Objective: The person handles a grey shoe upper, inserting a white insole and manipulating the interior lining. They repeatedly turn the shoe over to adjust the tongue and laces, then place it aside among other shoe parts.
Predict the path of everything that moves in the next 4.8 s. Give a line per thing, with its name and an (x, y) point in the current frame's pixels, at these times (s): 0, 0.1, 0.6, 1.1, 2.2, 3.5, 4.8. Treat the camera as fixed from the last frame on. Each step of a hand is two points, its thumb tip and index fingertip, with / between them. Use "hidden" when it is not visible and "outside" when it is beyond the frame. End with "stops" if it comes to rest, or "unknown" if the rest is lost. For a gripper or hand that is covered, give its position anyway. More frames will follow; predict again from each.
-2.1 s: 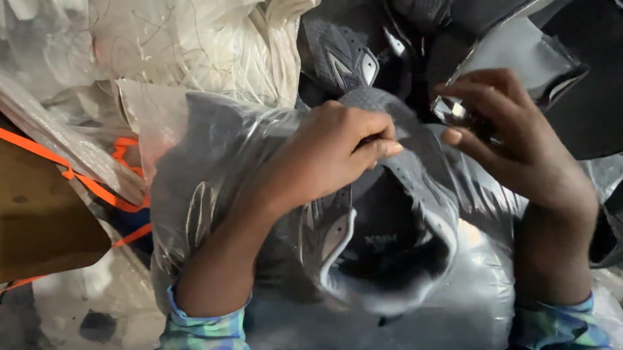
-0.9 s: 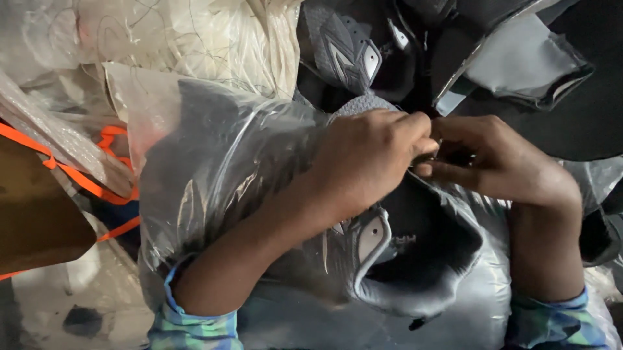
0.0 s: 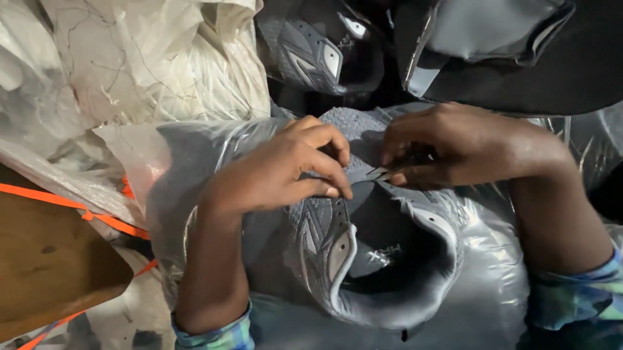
grey shoe upper: (378, 228) (377, 229) (385, 232) (380, 225) (373, 222) (352, 27) (386, 51)
small metal thread snips: (394, 167) (393, 167) (369, 166) (378, 157) hidden hidden (429, 92)
left hand: (339, 200)/(349, 196) (341, 189)/(350, 186) (353, 163)/(355, 163) (311, 115)/(319, 116) (337, 95)/(343, 89) (322, 95)/(301, 35) (380, 142)/(375, 99)
right hand: (392, 185)/(380, 156) (390, 186)/(378, 157) (373, 178)/(356, 152) (382, 177)/(372, 156) (460, 15)/(464, 10) (464, 24)/outside (414, 114)/(444, 75)

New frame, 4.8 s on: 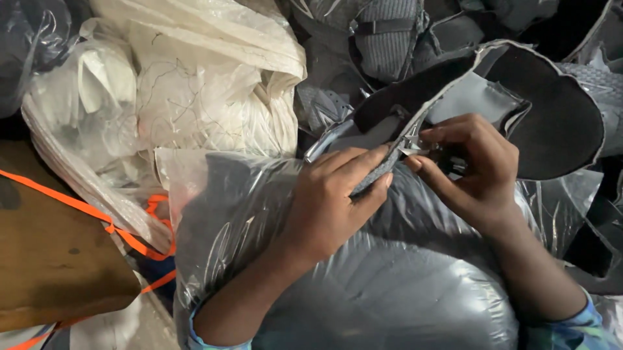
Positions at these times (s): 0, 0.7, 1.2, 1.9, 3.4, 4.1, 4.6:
grey shoe upper: (394, 117) (339, 89) (455, 126) (368, 108) hidden hidden hidden
grey shoe upper: (531, 109) (531, 109) (531, 109) (531, 109) (498, 110) (389, 173) (414, 245)
small metal thread snips: (421, 148) hidden hidden (457, 134) hidden hidden (441, 180)
left hand: (388, 176)/(386, 146) (254, 110)/(273, 104) (304, 133)/(334, 111) (309, 141)/(331, 117) (347, 143)/(360, 114) (319, 143)/(323, 127) (381, 229)/(374, 169)
right hand: (410, 162)/(431, 137) (440, 132)/(457, 102) (544, 124)/(525, 84) (426, 145)/(422, 99) (566, 116)/(588, 101) (546, 135)/(517, 103) (417, 195)/(405, 155)

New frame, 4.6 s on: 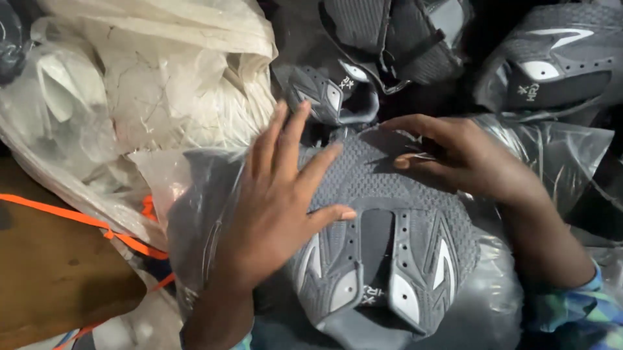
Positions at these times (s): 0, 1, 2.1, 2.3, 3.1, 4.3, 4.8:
grey shoe upper: (380, 238) (373, 245) (371, 248) (370, 248) (369, 245) (378, 239) (375, 243)
small metal thread snips: (423, 154) (454, 161) (402, 194) (399, 198) (373, 200) (371, 195) (361, 202)
left hand: (358, 216)/(346, 151) (396, 189)/(387, 181) (385, 182)/(383, 179) (390, 186)/(385, 186) (343, 212)/(330, 210) (336, 229)/(326, 219) (329, 201)/(321, 200)
right hand: (398, 173)/(384, 130) (442, 165)/(438, 120) (404, 210)/(389, 191) (398, 212)/(388, 190) (379, 213)/(374, 194) (373, 205)/(363, 188) (368, 213)/(357, 192)

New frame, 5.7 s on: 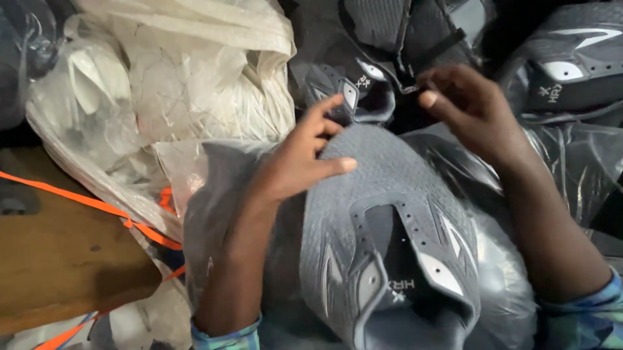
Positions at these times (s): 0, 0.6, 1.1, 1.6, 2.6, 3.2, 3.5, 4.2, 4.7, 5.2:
grey shoe upper: (389, 238) (375, 186) (367, 200) (362, 200) (358, 201) (363, 194) (368, 189) (370, 189) (378, 186) (424, 113)
small metal thread snips: (419, 87) (442, 132) (430, 146) (421, 141) (389, 211) (392, 210) (391, 180) (370, 211) (440, 151) (520, 84)
left hand: (359, 171)/(340, 101) (406, 277)/(418, 263) (389, 209)/(381, 163) (396, 223)/(396, 204) (386, 171)/(382, 175) (361, 209)/(356, 180) (347, 212)/(350, 194) (362, 207)/(357, 199) (328, 151)/(312, 122) (380, 198)/(345, 129)
right hand: (421, 108)/(420, 87) (417, 161)/(411, 106) (407, 170)/(398, 121) (411, 157)/(407, 125) (395, 223)/(381, 193) (398, 227)/(390, 203) (390, 193)/(388, 169) (382, 223)/(375, 196) (399, 179)/(403, 137) (494, 88)/(499, 91)

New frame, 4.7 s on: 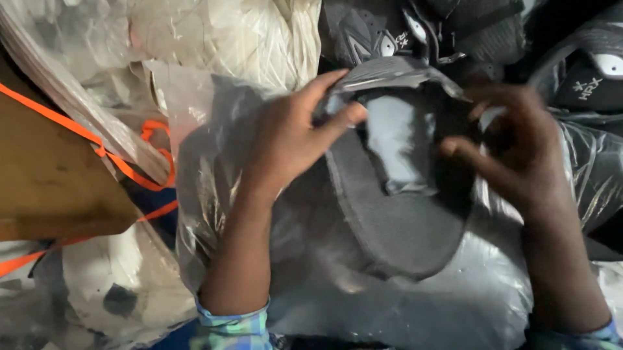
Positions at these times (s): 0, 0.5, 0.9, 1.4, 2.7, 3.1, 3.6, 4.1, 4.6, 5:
grey shoe upper: (404, 165) (474, 90) (444, 81) hidden hidden hidden hidden hidden hidden hidden
grey shoe upper: (378, 34) (378, 34) (378, 34) (378, 34) (385, 36) (471, 90) (404, 111) (460, 105) (463, 110) (445, 99)
small metal thread snips: (488, 138) (597, 75) hidden hidden hidden (432, 155) (489, 101) (537, 57) hidden hidden
left hand: (360, 114)/(342, 74) (418, 180)/(390, 90) (403, 171)/(394, 153) (397, 153)/(398, 106) (409, 127)/(378, 126) (319, 55)/(375, 53) (356, 75)/(330, 52) (402, 102)/(401, 82) (418, 123)/(393, 109) (427, 127)/(405, 114)
right hand: (439, 161)/(457, 113) (563, 74)/(567, 80) (511, 109)/(514, 82) (586, 81)/(588, 71) (385, 51)/(406, 48) (433, 166)/(447, 135) (362, 194)/(364, 171) (541, 48)/(528, 46) (458, 44)/(469, 27) (414, 48)/(417, 46)

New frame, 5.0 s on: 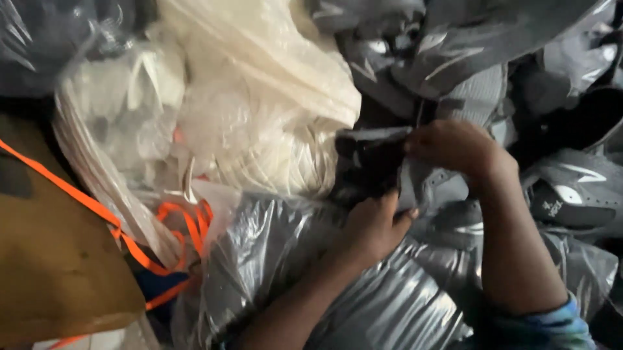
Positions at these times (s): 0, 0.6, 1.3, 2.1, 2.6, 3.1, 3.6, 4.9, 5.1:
grey shoe upper: (433, 194) (442, 183) (375, 88) (354, 94) (352, 96) (362, 101) (369, 111) (366, 137) (367, 140)
small metal thread snips: hidden hidden hidden hidden hidden (431, 115) hidden (413, 156) (414, 158)
left hand: (417, 213)/(398, 201) (401, 196)/(385, 189) (328, 149)/(323, 146) (317, 152)/(307, 140) (314, 152)/(304, 138) (331, 156)/(311, 127) (357, 167)/(345, 136) (359, 174)/(352, 146) (359, 174)/(352, 147)
right hand: (402, 151)/(403, 149) (431, 114)/(433, 108) (359, 160)/(354, 148) (353, 160)/(348, 148) (370, 165)/(362, 161) (427, 103)/(402, 120) (458, 140)/(442, 121) (411, 169)/(413, 146) (409, 170)/(416, 147)

